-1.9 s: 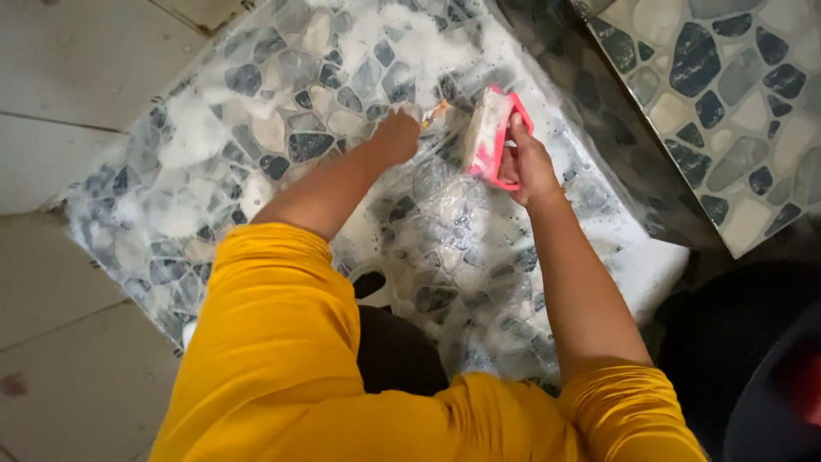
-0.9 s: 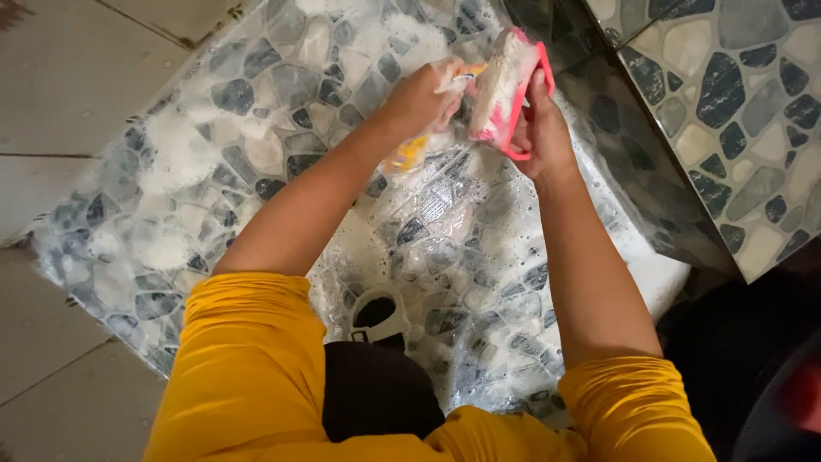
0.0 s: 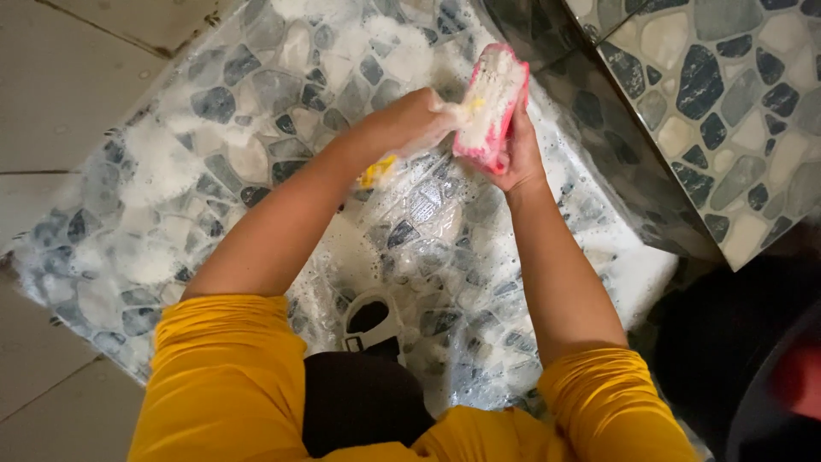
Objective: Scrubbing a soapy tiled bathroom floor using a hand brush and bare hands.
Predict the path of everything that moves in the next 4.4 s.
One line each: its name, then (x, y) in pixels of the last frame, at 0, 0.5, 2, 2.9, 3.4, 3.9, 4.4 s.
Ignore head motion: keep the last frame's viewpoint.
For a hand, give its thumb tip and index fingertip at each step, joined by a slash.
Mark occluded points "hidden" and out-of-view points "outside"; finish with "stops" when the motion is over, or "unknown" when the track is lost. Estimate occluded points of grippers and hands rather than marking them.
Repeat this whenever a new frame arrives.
pink scrub brush: (491, 108) (511, 10) outside outside outside (521, 2) (553, 25)
orange and white soap sachet: (413, 144) (387, 125) stops
left hand: (460, 120)/(438, 135) (446, 44)/(445, 19) outside outside outside (506, 6)/(502, 2) (565, 12)/(550, 25)
right hand: (522, 93)/(468, 82) (531, 54)/(542, 1) outside outside outside (566, 56)/outside (570, 70)/outside

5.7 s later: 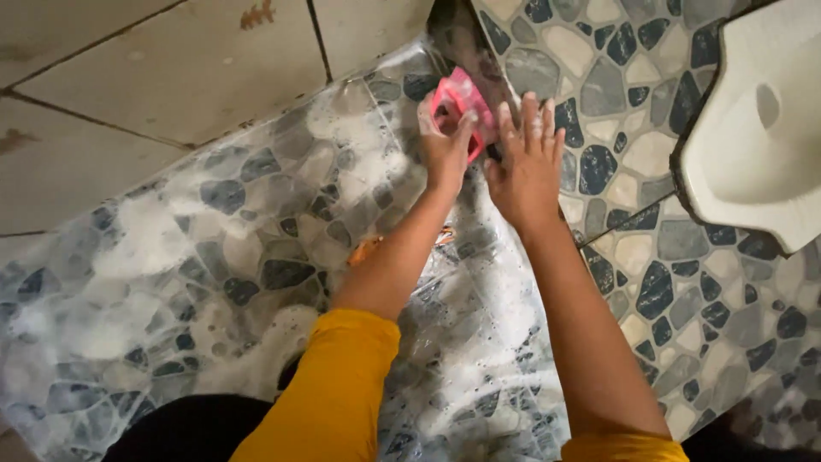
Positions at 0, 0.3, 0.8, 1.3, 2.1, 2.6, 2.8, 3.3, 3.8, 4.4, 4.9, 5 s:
pink scrub brush: (462, 113) (446, 80) (443, 78) (454, 66) (444, 65) (456, 40) (439, 55) (433, 65) (439, 97) (459, 88) (472, 108) (471, 99)
left hand: (470, 114)/(438, 92) (459, 85)/(426, 64) (452, 89)/(417, 56) (465, 77)/(424, 41) (449, 67)/(415, 38) (464, 50)/(429, 3) (440, 55)/(415, 29) (437, 61)/(393, 45) (445, 92)/(413, 80) (466, 93)/(430, 63) (483, 113)/(450, 84) (486, 103)/(449, 70)
right hand: (490, 163)/(503, 106) (483, 150)/(490, 86) (505, 109)/(515, 59) (513, 103)/(508, 49) (513, 114)/(505, 47) (506, 107)/(505, 44) (511, 101)/(506, 42) (511, 101)/(502, 42) (499, 106)/(502, 47) (501, 89)/(506, 44) (509, 87)/(512, 45) (510, 84)/(514, 46)

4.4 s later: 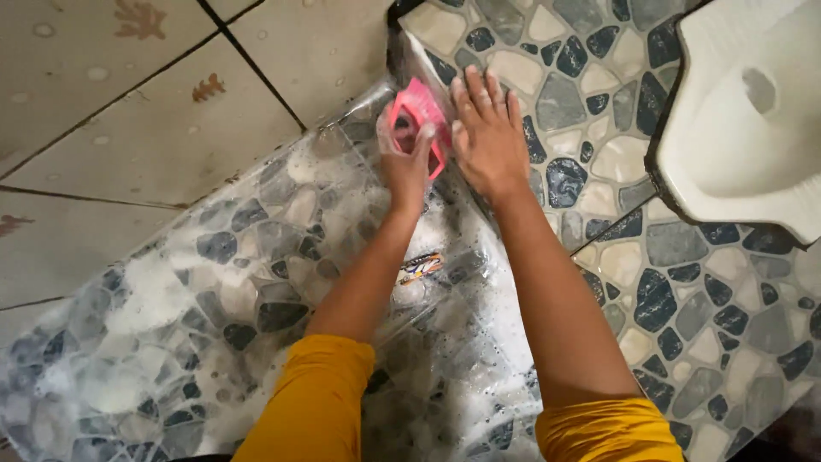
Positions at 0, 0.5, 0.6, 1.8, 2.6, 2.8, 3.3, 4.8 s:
pink scrub brush: (421, 124) (435, 142) (432, 134) (479, 233) (475, 191) (488, 230) (469, 196) (459, 207)
left hand: (428, 128)/(390, 105) (445, 145)/(411, 121) (445, 135)/(407, 110) (488, 231)/(460, 210) (478, 194)/(436, 166) (501, 231)/(462, 207) (478, 198)/(445, 171) (464, 197)/(434, 185)
right hand: (456, 121)/(456, 78) (462, 118)/(462, 78) (461, 116)/(464, 79) (522, 198)/(521, 156) (538, 187)/(525, 156) (519, 195)/(514, 159) (503, 195)/(503, 152) (498, 173)/(496, 130)

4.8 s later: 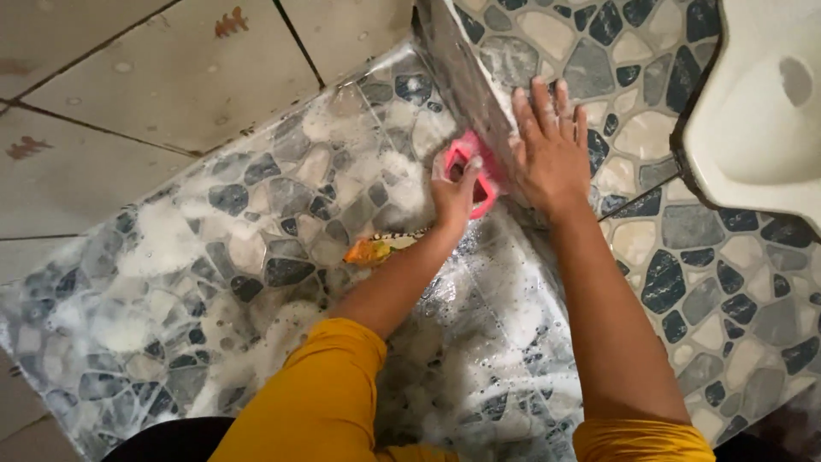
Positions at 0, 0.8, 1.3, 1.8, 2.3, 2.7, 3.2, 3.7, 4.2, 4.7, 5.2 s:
pink scrub brush: (472, 173) (483, 147) (485, 162) (488, 158) (470, 126) (472, 140) (464, 152) (454, 106) (437, 60) (423, 39) (425, 54)
left hand: (479, 163)/(448, 150) (487, 143)/(458, 116) (486, 149)/(467, 126) (481, 142)/(471, 136) (462, 105)/(432, 111) (465, 123)/(444, 132) (459, 132)/(435, 139) (449, 80)/(432, 123) (422, 43)/(414, 53) (402, 1)/(393, 32) (408, 24)/(390, 35)
right hand: (516, 135)/(518, 90) (537, 126)/(539, 90) (536, 124)/(537, 87) (533, 129)/(534, 88) (535, 124)/(537, 83) (529, 123)/(537, 81) (526, 128)/(534, 82) (500, 112)/(503, 59) (483, 95)/(487, 40) stops

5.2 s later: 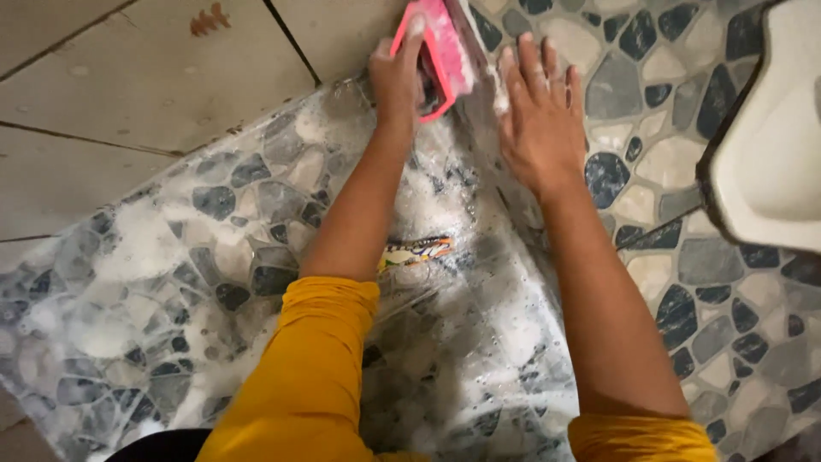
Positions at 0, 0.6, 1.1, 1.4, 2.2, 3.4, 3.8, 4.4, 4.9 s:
pink scrub brush: (435, 56) (481, 174) (512, 240) (536, 258) (519, 205) (540, 271) (505, 204) (513, 225) (499, 199)
left hand: (418, 25)/(397, 32) (473, 155)/(459, 160) (505, 218)/(492, 242) (528, 242)/(517, 242) (507, 193)/(497, 188) (548, 260)/(536, 252) (493, 191)/(490, 195) (504, 209)/(500, 213) (491, 176)/(480, 183)
right hand: (502, 110)/(507, 48) (542, 145)/(546, 88) (597, 230)/(597, 188) (607, 229)/(608, 184) (594, 223)/(599, 181) stops

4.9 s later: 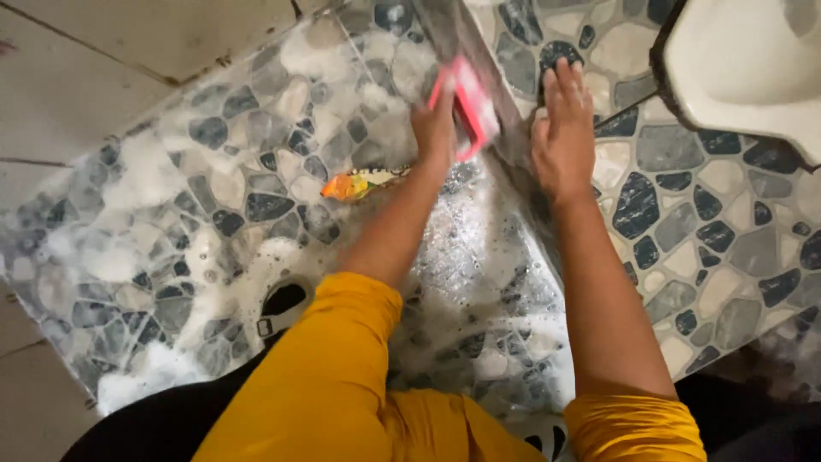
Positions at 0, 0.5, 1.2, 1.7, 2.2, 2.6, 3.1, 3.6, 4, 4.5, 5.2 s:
pink scrub brush: (464, 108) (434, 48) (429, 72) (473, 147) (487, 175) (494, 156) (487, 115) (484, 110) (485, 125) (425, 19) (408, 17)
left hand: (451, 77)/(448, 99) (420, 19)/(411, 39) (421, 46)/(411, 70) (462, 126)/(456, 137) (485, 152)/(480, 160) (486, 137)/(481, 138) (488, 97)/(470, 117) (481, 93)/(467, 95) (479, 109)/(473, 118) outside outside/(386, 17)
right hand: (545, 110)/(552, 66) (548, 116)/(548, 68) (537, 116)/(545, 69) (538, 120)/(546, 68) (540, 112)/(543, 71) (554, 112)/(558, 69) (549, 112)/(556, 70) (551, 113)/(557, 70) (548, 115)/(553, 72) (499, 90)/(511, 35) (498, 73)/(512, 25)

